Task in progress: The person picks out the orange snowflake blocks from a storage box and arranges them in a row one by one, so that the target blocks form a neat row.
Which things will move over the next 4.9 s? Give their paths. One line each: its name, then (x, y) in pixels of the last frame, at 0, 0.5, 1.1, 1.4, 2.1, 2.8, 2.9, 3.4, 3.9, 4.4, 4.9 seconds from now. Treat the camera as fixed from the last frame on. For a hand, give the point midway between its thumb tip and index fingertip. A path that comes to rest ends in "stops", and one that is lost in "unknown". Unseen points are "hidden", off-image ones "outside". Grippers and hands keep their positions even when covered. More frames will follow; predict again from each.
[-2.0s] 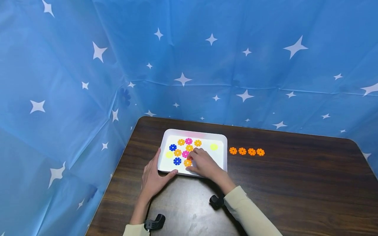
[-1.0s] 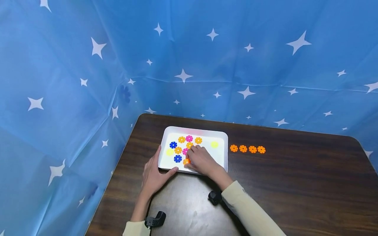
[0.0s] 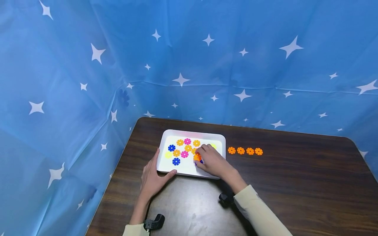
orange snowflake block: (197, 157) (207, 155) (222, 152) (229, 151) (244, 150) (258, 151) (260, 151) (266, 151) stops
right hand: (191, 155) (200, 153) (213, 151) (221, 149) (236, 148) (248, 149) (250, 149) (256, 149) stops

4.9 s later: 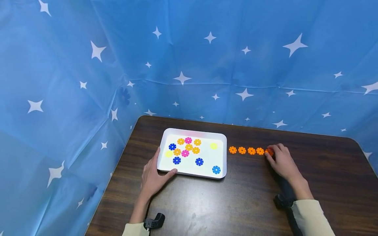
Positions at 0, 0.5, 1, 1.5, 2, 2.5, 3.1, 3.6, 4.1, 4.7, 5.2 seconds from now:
orange snowflake block: (196, 150) (196, 150) (196, 150) (196, 150) (196, 150) (196, 150) (196, 150) (196, 150) (197, 150) (203, 150) (212, 148)
right hand: (257, 148) (248, 146) (229, 143) (214, 143) (204, 146) (197, 148) (193, 149) (191, 149) (192, 148) (197, 149) (205, 147)

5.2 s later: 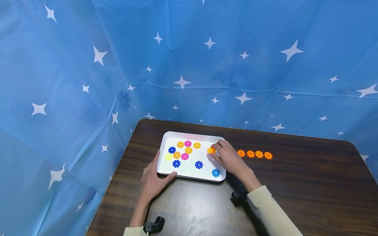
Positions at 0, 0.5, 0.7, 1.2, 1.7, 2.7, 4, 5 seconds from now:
orange snowflake block: (211, 151) (222, 150) (226, 150) (236, 151) (247, 153) (272, 155) (277, 156) (277, 156)
right hand: (205, 150) (214, 149) (218, 149) (229, 149) (239, 151) (262, 152) (264, 152) (238, 147)

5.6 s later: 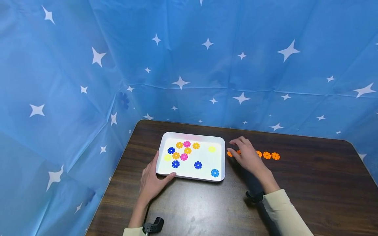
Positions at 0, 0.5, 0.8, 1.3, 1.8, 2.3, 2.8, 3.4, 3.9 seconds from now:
right hand: (222, 145) (212, 144) (207, 145) (200, 146) (195, 146) (192, 145) (190, 145) (190, 147) (192, 149)

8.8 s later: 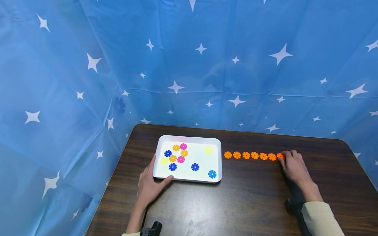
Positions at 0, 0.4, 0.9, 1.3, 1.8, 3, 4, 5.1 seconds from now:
right hand: (270, 153) (270, 154) (268, 151) (262, 151) (246, 150) (214, 147) (201, 149) (189, 151)

